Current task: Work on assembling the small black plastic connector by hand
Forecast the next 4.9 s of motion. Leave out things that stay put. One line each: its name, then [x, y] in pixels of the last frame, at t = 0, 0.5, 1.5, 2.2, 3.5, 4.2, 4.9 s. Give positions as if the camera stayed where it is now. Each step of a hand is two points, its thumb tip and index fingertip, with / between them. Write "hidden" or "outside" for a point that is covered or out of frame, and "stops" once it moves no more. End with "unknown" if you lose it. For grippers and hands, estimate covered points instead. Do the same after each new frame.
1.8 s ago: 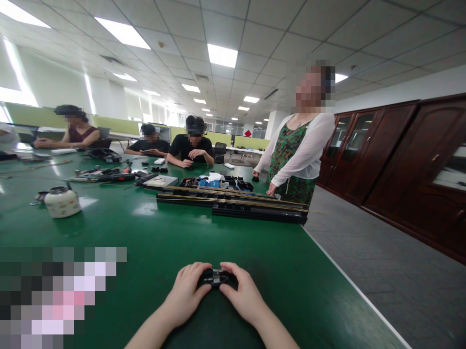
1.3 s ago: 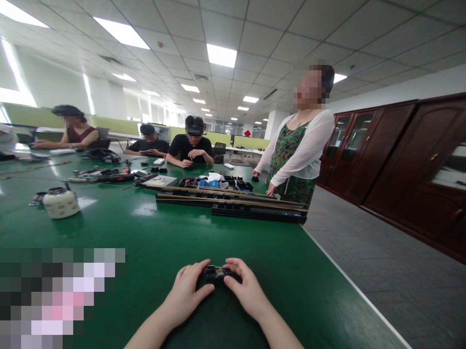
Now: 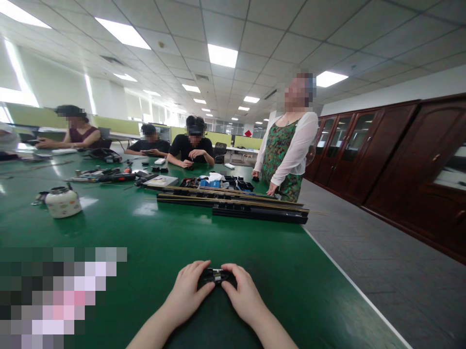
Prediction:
right hand: [226, 284]/[220, 269] [226, 283]/[221, 268] [226, 283]/[220, 272] [226, 284]/[220, 272] [221, 289]/[217, 278] stops

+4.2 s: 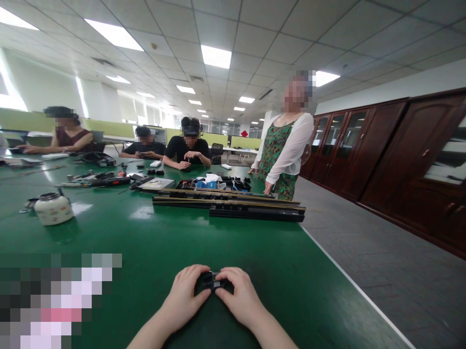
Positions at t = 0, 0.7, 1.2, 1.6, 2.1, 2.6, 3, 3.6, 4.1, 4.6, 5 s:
small metal and plastic insert: [217, 281] [217, 280] [231, 263] [235, 257] [238, 256] [237, 256] [236, 258] [218, 274] [216, 278] [216, 280] [215, 274]
right hand: [219, 290]/[215, 281] [219, 289]/[214, 281] [228, 268]/[229, 260] [233, 262]/[236, 256] [238, 258]/[239, 251] [238, 257]/[239, 252] [236, 259]/[237, 254] [223, 277]/[221, 267] [218, 288]/[212, 278] [219, 291]/[213, 279] [223, 287]/[219, 266]

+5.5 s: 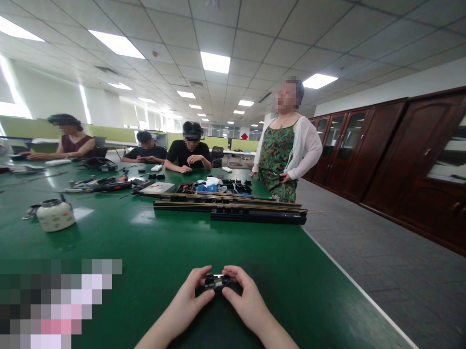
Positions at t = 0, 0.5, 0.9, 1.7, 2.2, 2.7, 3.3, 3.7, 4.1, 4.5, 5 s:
right hand: [225, 292]/[223, 270] [225, 292]/[225, 267] [225, 286]/[225, 268] [224, 285]/[225, 270] [224, 285]/[225, 270] [224, 286]/[225, 270] [225, 284]/[225, 271] [224, 285]/[225, 272] [224, 285]/[225, 273] [223, 287]/[223, 271] [221, 291]/[218, 280]

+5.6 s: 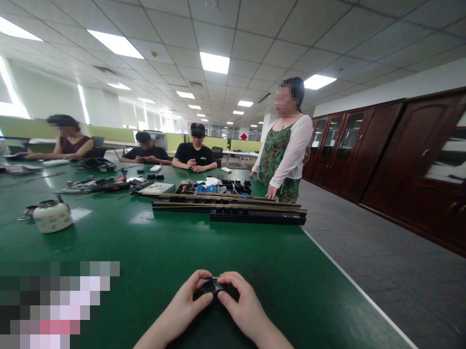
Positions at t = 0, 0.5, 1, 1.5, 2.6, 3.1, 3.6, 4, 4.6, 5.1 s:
small metal and plastic insert: [218, 284] [218, 284] [220, 283] [229, 273] [243, 260] [243, 261] [234, 267] [221, 280] [218, 287] [217, 278]
right hand: [220, 294]/[216, 284] [221, 292]/[217, 284] [221, 290]/[219, 282] [230, 275]/[230, 268] [247, 261]/[246, 256] [247, 261]/[246, 257] [235, 271]/[234, 263] [225, 284]/[223, 274] [220, 299]/[215, 288] [225, 287]/[222, 272]

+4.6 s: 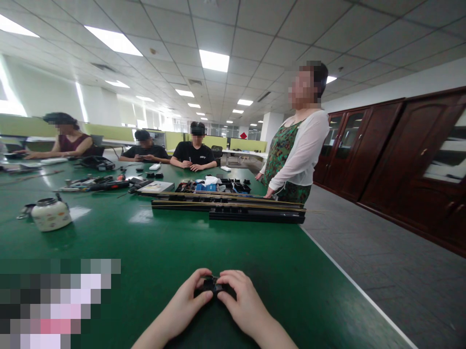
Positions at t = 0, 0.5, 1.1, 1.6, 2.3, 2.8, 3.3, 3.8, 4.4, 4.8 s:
right hand: [220, 296]/[215, 285] [224, 285]/[222, 269] [226, 279]/[223, 270] stops

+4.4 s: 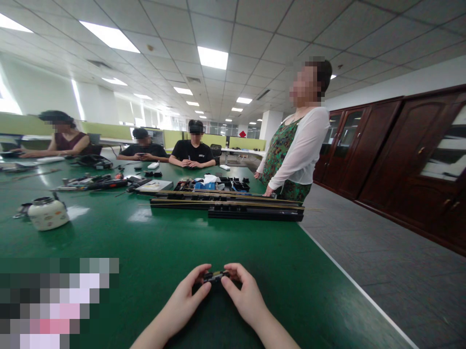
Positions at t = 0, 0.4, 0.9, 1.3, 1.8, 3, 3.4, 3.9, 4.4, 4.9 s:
left hand: [210, 282]/[212, 266] [210, 284]/[212, 266] [210, 283]/[212, 268] [208, 281]/[211, 266] [209, 282]/[211, 266] [209, 290]/[212, 267] [210, 288]/[213, 274] [209, 287]/[212, 272] [209, 288]/[213, 275] [209, 289]/[213, 276]
right hand: [223, 277]/[223, 269] [223, 277]/[223, 269] [223, 278]/[223, 269] [223, 278]/[222, 270] [227, 271]/[220, 268] [222, 287]/[220, 271] [222, 288]/[220, 270] [223, 284]/[220, 270] [223, 283]/[219, 269] [220, 290]/[216, 278]

